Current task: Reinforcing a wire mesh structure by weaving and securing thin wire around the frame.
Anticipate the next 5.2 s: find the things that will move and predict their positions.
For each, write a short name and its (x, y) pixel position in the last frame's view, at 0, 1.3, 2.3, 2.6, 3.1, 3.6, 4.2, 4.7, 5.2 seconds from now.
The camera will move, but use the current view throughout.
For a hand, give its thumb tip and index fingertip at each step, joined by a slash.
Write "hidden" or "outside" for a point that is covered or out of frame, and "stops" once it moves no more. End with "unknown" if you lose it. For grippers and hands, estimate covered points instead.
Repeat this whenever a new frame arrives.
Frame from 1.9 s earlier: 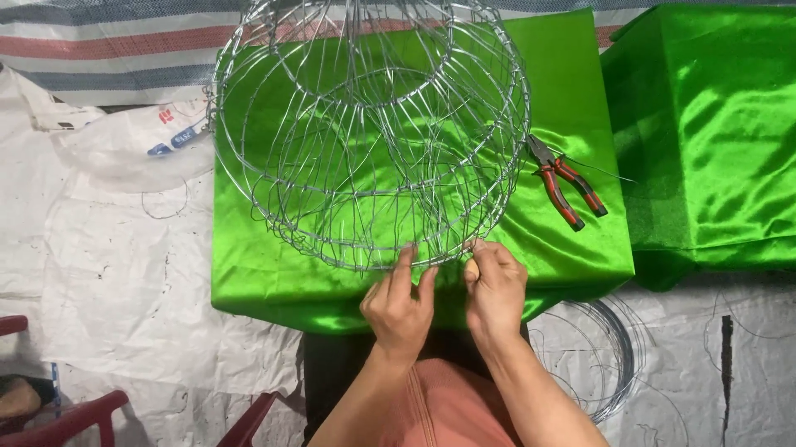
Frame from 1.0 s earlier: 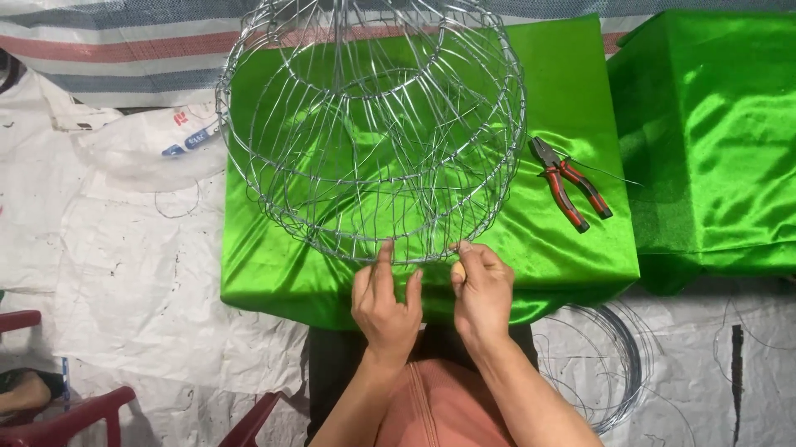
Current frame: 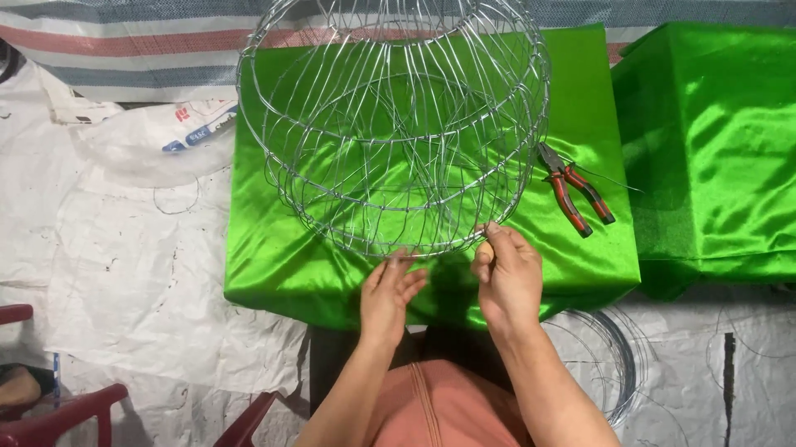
domed wire cage: (393, 93) (396, 95) (401, 105) (401, 109) stops
short thin wire piece: (604, 178) (604, 178) (604, 178) (604, 178) (604, 178) (604, 178) (604, 178) (604, 178) (585, 162)
left hand: (394, 258)/(404, 250) (414, 249)/(409, 251) (453, 220)/(418, 216) (429, 219)/(417, 206) (427, 218)/(416, 198) (406, 235)/(397, 218) (379, 272)/(370, 254) (368, 287)/(371, 267) (372, 310)/(376, 298)
right hand: (490, 227)/(484, 230) (449, 254)/(443, 252) (443, 277)/(445, 261) (494, 246)/(490, 234) (452, 198)/(432, 182) (436, 294)/(429, 283) (417, 271)/(410, 255) (486, 319)/(472, 305) (621, 183)/(621, 185)

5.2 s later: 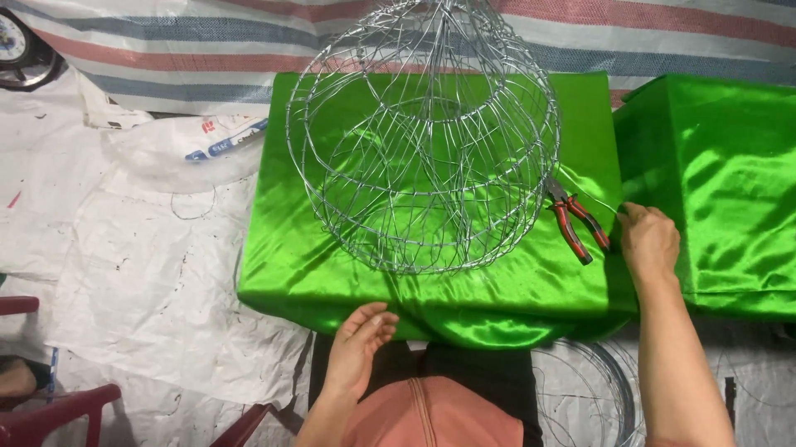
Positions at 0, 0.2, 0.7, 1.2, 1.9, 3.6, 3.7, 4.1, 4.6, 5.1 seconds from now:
short thin wire piece: (590, 195) (616, 189) (551, 209) (453, 240) (571, 249) (553, 250) stops
long thin wire length: hidden hidden hidden hidden hidden hidden hidden (542, 379) (613, 263) (544, 160)
left hand: (381, 320)/(385, 308) (383, 317)/(389, 305) (404, 317)/(403, 275) (461, 214)/(464, 217) (361, 289)/(364, 271) (455, 381)/(461, 370) (504, 409)/(514, 387) (482, 353)/(483, 330) (570, 312)/(582, 328) (474, 242)/(499, 239)
right hand: (624, 216)/(623, 218) (669, 231)/(659, 224) (469, 342)/(461, 339) (440, 283)/(440, 282) (591, 278)/(584, 281) (648, 412)/(616, 401) unknown

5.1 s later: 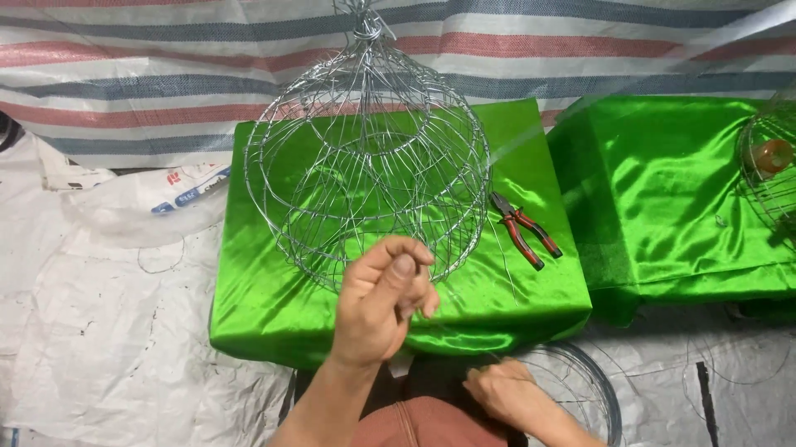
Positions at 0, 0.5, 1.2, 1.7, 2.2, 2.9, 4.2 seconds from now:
long thin wire length: (479, 180) (545, 173) (591, 191) (249, 373) (162, 289) (304, 149) (126, 316)
left hand: (409, 257)/(431, 252) (511, 221)/(527, 235) (502, 378)/(515, 374) (295, 362)/(321, 336) (109, 287)/(175, 325) (283, 92)/(319, 124) (167, 317)/(210, 313)
right hand: (469, 381)/(486, 387) (512, 392)/(515, 389) (509, 300)/(479, 291) (367, 416)/(354, 423) (399, 437)/(384, 444) (423, 350)/(412, 342) (326, 358)/(318, 364)

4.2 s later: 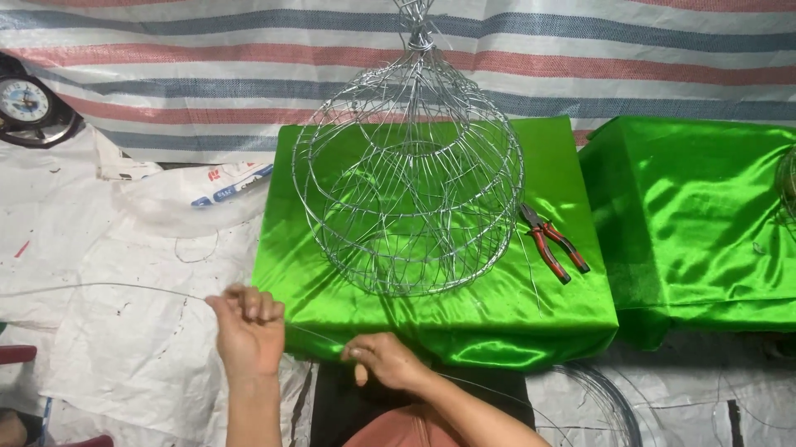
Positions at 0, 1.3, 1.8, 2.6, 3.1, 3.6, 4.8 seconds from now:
red and black pliers: (549, 238) (540, 341) (345, 373) (327, 373) (338, 378) (332, 394) (425, 375)
long thin wire length: (174, 293) (154, 305) (139, 342) (239, 381) (272, 371) (278, 364) (293, 289)
long thin wire length: (498, 391) (423, 355) (424, 352) (421, 353) (441, 367) (424, 363) (357, 366)
left hand: (210, 297)/(248, 296) (255, 287)/(281, 294) (242, 306)/(275, 312) (285, 346)/(313, 327) (301, 345)/(328, 332) (274, 341)/(308, 324) (271, 352)/(264, 362)
right hand: (349, 351)/(341, 357) (559, 351)/(540, 336) (367, 410)/(349, 392) (337, 420)/(341, 403) (342, 401)/(342, 408) (354, 445)/(334, 429) (434, 413)/(422, 405)

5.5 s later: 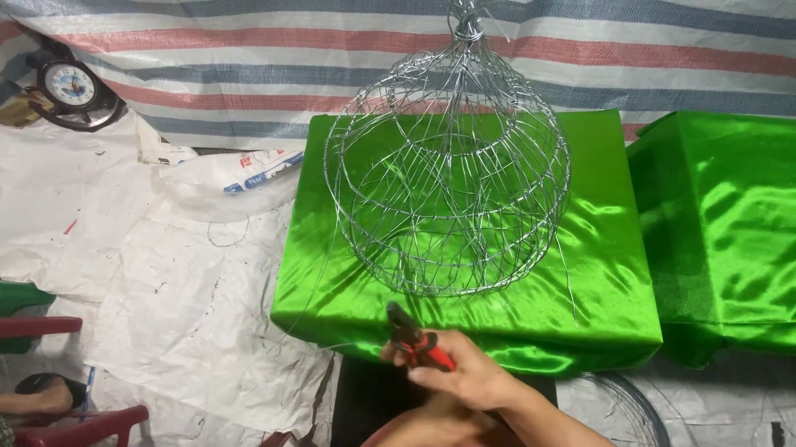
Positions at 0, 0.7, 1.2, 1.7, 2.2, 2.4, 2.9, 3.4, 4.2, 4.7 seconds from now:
red and black pliers: (417, 344) (559, 381) (492, 382) (479, 364) (474, 366) (491, 371) (574, 280) (575, 289) stops
long thin wire length: (360, 331) (335, 291) (303, 314) (289, 326) (263, 330) (297, 318) (249, 284) (399, 350) (296, 359) (358, 326)
left hand: (417, 402)/(417, 383) (394, 293)/(407, 295) (371, 295)/(386, 295) (365, 304)/(380, 304) (362, 302)/(376, 303) (352, 303)/(367, 304) (374, 345)/(393, 336) (414, 347)/(430, 342) (166, 420)/(194, 387) (208, 353)/(245, 316)
right hand: (409, 375)/(394, 362) (543, 414)/(537, 376) (481, 418)/(473, 385) (467, 387)/(470, 362) (465, 379)/(459, 374) (481, 387)/(475, 374) (558, 302)/(590, 280) (452, 395)/(445, 383) (445, 363)/(434, 355) (481, 365)/(468, 362)

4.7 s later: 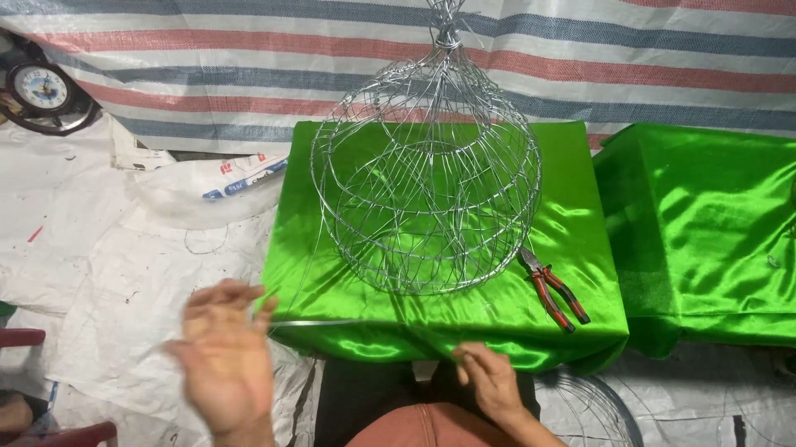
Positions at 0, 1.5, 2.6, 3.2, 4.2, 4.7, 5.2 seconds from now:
long thin wire length: (342, 323) (421, 326) (425, 312) (430, 310) (492, 326) (527, 307) (549, 277)
left hand: (196, 337)/(233, 303) (431, 317)/(428, 291) (435, 318)/(422, 287) (453, 330)/(441, 287) (458, 387)/(466, 395) (470, 369)/(479, 382) (467, 388)/(472, 404)
right hand: (461, 358)/(449, 356) (456, 309)/(442, 300) (464, 294)/(453, 284) (461, 294)/(465, 293) (509, 275)/(494, 276) (557, 265)/(548, 265) (561, 263)/(551, 262)

